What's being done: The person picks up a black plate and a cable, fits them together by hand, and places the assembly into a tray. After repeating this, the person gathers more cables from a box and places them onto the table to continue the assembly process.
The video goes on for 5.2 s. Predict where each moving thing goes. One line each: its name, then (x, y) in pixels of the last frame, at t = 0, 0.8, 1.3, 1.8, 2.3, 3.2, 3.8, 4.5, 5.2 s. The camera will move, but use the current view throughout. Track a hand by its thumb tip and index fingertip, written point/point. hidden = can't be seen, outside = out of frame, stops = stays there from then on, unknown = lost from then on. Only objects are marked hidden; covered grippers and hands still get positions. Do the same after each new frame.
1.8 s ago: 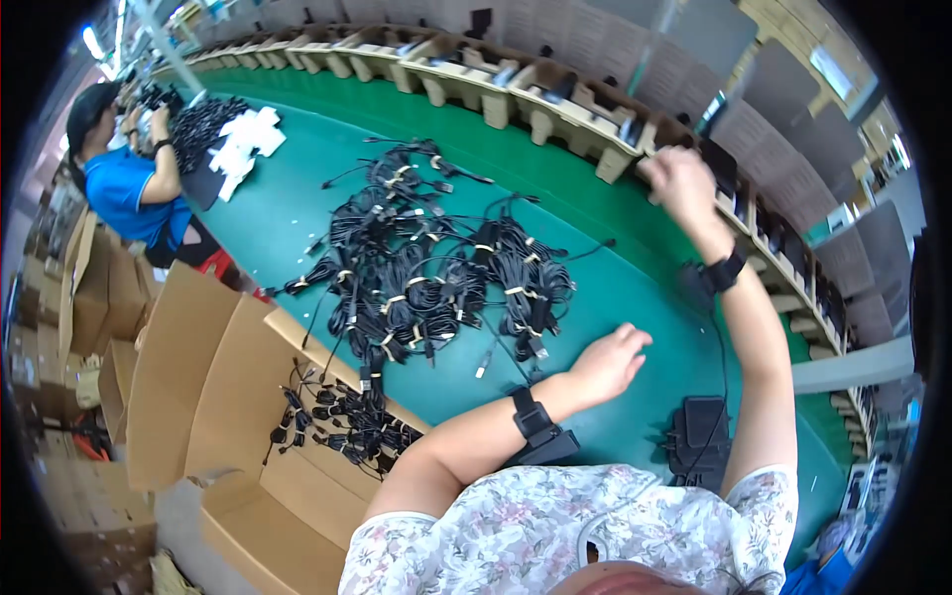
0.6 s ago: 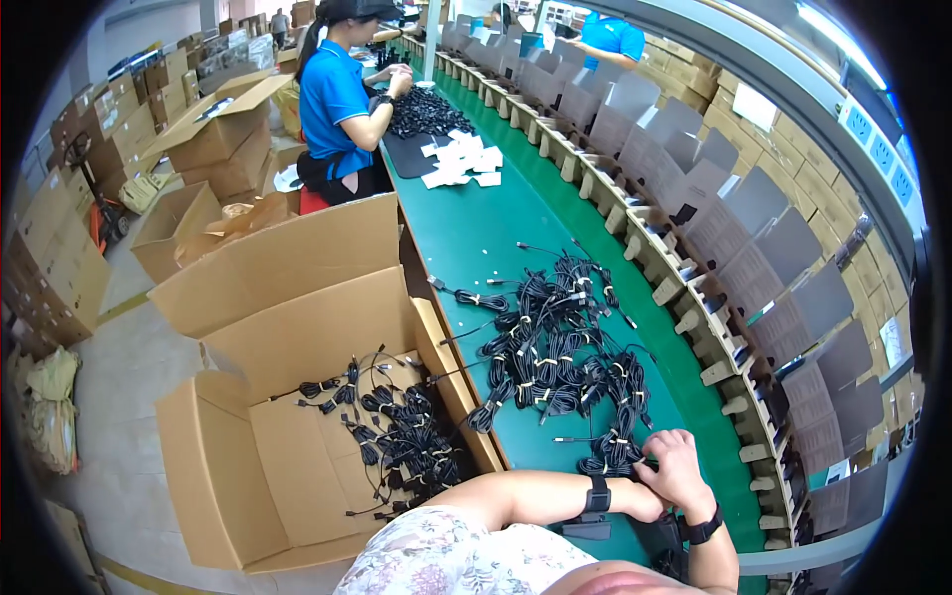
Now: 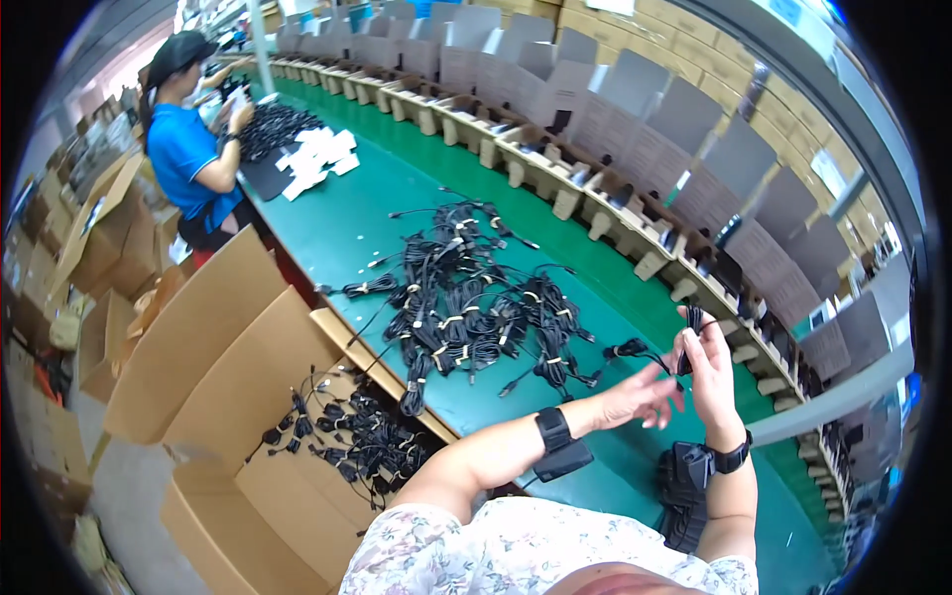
coiled black cable: (689, 339) (645, 378) (647, 362) (724, 248) (716, 243) (713, 252) hidden hidden hidden
black square plate: (689, 466) (689, 466) (689, 466) (689, 466) (689, 466) (689, 466) (689, 466) (689, 466) (685, 444)
left hand: (677, 389)/(683, 381) (646, 386)/(647, 386) (641, 368)/(643, 363) (635, 374)/(635, 358) (610, 378)/(623, 360) (609, 377)/(619, 363) (608, 374)/(619, 359) (616, 375)/(618, 363) (631, 363)/(632, 364)
right hand: (685, 338)/(681, 315) (642, 395)/(650, 369) (643, 378)/(638, 367) (724, 253)/(728, 256) (716, 252)/(717, 255) (707, 261)/(713, 254) (711, 259)/(710, 250) (657, 361)/(648, 341) (683, 457)/(686, 412)

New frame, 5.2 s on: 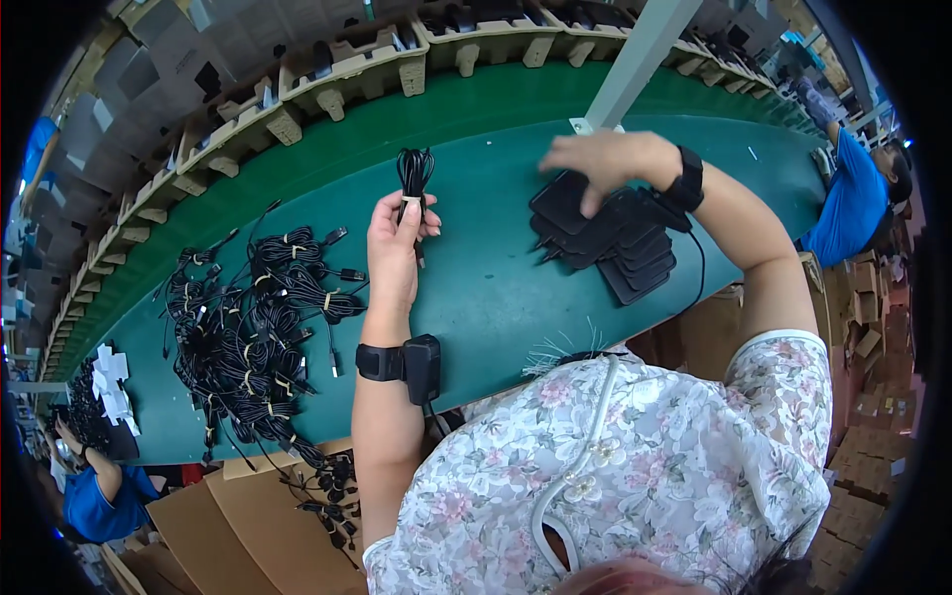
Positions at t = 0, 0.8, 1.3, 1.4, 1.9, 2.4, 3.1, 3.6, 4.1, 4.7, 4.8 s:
coiled black cable: (412, 190) (385, 193) (358, 192) (358, 188) (380, 182) (380, 178) (338, 147) hidden hidden hidden hidden
black square plate: (571, 202) (389, 11) (374, 25) (381, 20) outside stops
left hand: (413, 201)/(420, 195) (392, 205)/(397, 201) (366, 203)/(378, 196) (364, 204)/(375, 196) (389, 193)/(389, 187) (387, 184)/(399, 170) (374, 187)/(337, 186) (403, 204)/(371, 190) (429, 197)/(409, 183) (432, 198)/(420, 184) (431, 199)/(419, 186)
right hand: (590, 205)/(542, 162) (411, 15)/(424, 16) (393, 18)/(409, 15) (393, 28)/(404, 17) (401, 183)/(393, 166) (390, 140)/(392, 143) (366, 121)/(360, 105) (347, 14)/(359, 12) (387, 15)/(397, 15) stops

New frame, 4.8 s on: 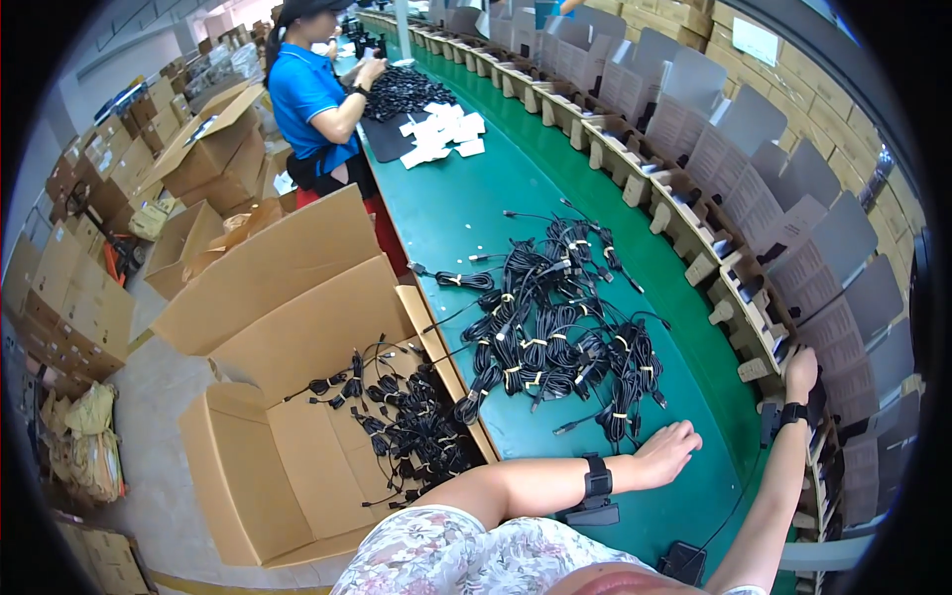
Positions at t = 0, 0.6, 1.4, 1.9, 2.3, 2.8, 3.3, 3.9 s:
right hand: (796, 346)/(801, 352) (801, 369)/(808, 357) (798, 374)/(796, 369) (748, 476)/(758, 458) outside outside outside outside

